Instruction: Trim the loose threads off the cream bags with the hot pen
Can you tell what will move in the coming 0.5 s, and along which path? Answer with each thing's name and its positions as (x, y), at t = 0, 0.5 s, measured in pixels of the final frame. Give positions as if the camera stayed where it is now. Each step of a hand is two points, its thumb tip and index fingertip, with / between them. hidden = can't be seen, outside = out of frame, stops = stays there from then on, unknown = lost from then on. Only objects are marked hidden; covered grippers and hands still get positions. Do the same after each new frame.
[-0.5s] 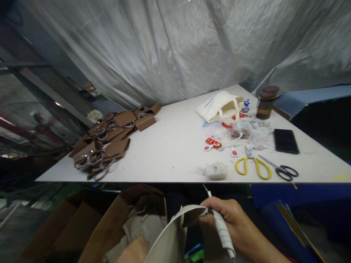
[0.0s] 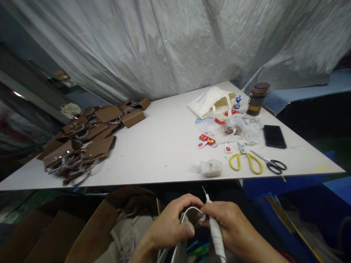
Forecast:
cream handbag: (185, 235) (193, 219)
white wrapped hot pen: (216, 232) (218, 213)
left hand: (197, 230)/(205, 209) (204, 210)/(203, 205)
right hand: (201, 221)/(203, 228) (201, 202)/(201, 210)

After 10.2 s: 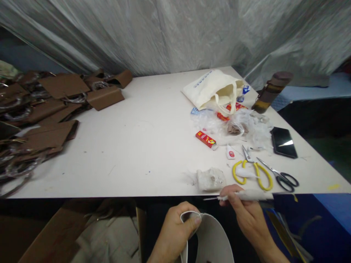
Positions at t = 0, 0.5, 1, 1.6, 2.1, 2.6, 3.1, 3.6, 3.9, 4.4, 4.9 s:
cream handbag: (207, 240) (209, 246) (211, 248) (204, 240) (198, 230) (200, 231) (199, 232) (198, 233) (199, 238) (205, 261) outside
white wrapped hot pen: (248, 196) (238, 202) (236, 202) (251, 207) (239, 197) (241, 194) (232, 197) (229, 223) (237, 251) (224, 242) outside
left hand: (200, 219)/(199, 220) (200, 223)/(201, 223) (202, 223)/(202, 227) (196, 214)/(192, 219) (189, 204)/(187, 206) (194, 205)/(193, 205) (194, 206)/(193, 207) (192, 205)/(191, 206) (192, 208)/(191, 210) (197, 223)/(193, 224) (201, 254)/(197, 247)
right hand: (227, 192)/(221, 198) (219, 201)/(217, 214) (217, 203)/(217, 219) (227, 199)/(220, 204) (220, 189)/(216, 189) (222, 191)/(217, 197) (213, 196)/(209, 204) (204, 219)/(204, 219) (209, 236)/(205, 233) (206, 232)/(203, 217) outside

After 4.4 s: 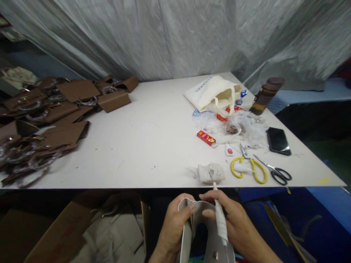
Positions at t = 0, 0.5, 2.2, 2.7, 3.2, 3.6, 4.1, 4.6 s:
cream handbag: (204, 232) outside outside outside outside outside outside outside
white wrapped hot pen: (220, 218) (220, 241) (222, 239) (266, 248) outside outside outside outside
left hand: (197, 203)/(194, 206) (201, 227)/(197, 221) unknown
right hand: (205, 211)/(202, 199) (195, 240)/(203, 235) (207, 226)/(211, 234) (242, 230)/(234, 231) (245, 262)/(237, 254) outside outside outside

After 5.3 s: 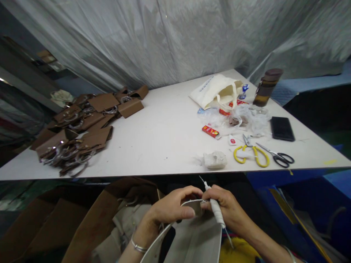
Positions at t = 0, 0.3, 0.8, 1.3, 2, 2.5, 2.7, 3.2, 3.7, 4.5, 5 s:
cream handbag: (192, 235) (200, 225) (202, 205) (202, 197) (204, 199) (207, 202) (209, 203) (207, 202) (201, 201) stops
white wrapped hot pen: (216, 208) (215, 201) (243, 176) (235, 163) (241, 163) (233, 167) (231, 166) (237, 168) (236, 164) (231, 166) (226, 169)
left hand: (197, 213)/(205, 196) (207, 201)/(210, 189) (202, 185)/(202, 187) (201, 177)/(202, 181) (207, 180)/(207, 181) (210, 183)/(210, 185) (210, 184)/(211, 186) (207, 184)/(206, 187) (202, 181)/(201, 183) stops
right hand: (202, 203)/(203, 208) (203, 192)/(203, 196) (227, 168)/(223, 164) (220, 160)/(218, 160) (222, 161)/(219, 163) (220, 168)/(220, 179) (219, 167)/(219, 178) (222, 167)/(219, 176) (220, 160)/(218, 161) (217, 166)/(215, 173) (213, 171)/(212, 178)

